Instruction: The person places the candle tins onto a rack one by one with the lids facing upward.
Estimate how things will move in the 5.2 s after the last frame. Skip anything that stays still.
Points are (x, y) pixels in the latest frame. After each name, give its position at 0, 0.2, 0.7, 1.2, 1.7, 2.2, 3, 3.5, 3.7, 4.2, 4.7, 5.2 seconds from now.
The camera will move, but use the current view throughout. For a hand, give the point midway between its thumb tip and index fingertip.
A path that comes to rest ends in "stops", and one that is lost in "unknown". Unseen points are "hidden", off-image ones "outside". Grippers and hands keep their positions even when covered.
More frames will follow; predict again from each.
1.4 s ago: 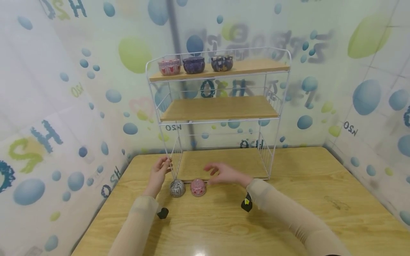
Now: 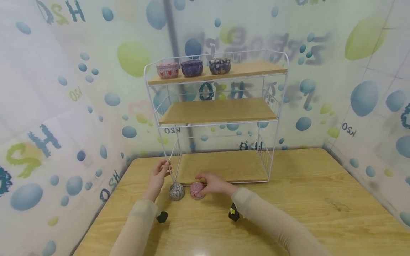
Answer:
pink patterned candle tin: (197, 191) (197, 191) (197, 191) (198, 192) (197, 192) (197, 193) (198, 192) (200, 191) (202, 189) (206, 179) (210, 177) (214, 176)
right hand: (193, 187) (192, 188) (191, 189) (192, 190) (191, 192) (191, 194) (192, 194) (193, 191) (196, 189) (202, 180) (205, 177) (210, 176)

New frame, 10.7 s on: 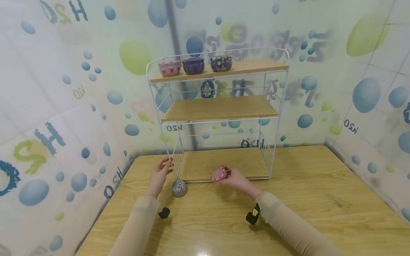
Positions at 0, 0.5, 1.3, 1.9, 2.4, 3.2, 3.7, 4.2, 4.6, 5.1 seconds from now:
pink patterned candle tin: (220, 174) (220, 175) (222, 171) (225, 168) (226, 162) (230, 150) (233, 144) (235, 138) (236, 131) (236, 123)
right hand: (215, 175) (214, 176) (218, 172) (220, 168) (222, 163) (224, 151) (227, 145) (229, 137) (231, 131) (230, 123)

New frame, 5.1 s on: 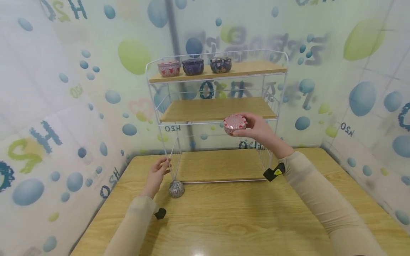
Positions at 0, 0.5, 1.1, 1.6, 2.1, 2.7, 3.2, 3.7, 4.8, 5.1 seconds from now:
pink patterned candle tin: (234, 124) (237, 116) (238, 103) (242, 92) (246, 81) (250, 70) (252, 62) (250, 60) stops
right hand: (229, 125) (231, 115) (233, 102) (236, 91) (239, 80) (243, 68) (246, 60) (244, 57) (241, 61) (241, 61)

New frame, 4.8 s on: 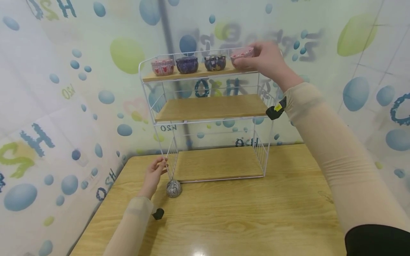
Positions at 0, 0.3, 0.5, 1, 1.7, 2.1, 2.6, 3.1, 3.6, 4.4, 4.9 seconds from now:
right hand: (236, 58) (236, 59) (236, 60) (236, 60) (243, 51) (251, 54) (241, 81) (226, 111) (202, 142) (189, 170) (181, 179)

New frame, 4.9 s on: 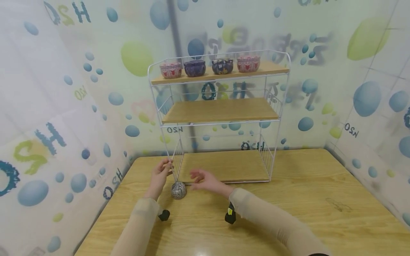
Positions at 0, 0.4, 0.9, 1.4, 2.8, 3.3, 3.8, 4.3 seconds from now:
right hand: (187, 180) (181, 185) (176, 187) (174, 188) (173, 189) (175, 190) stops

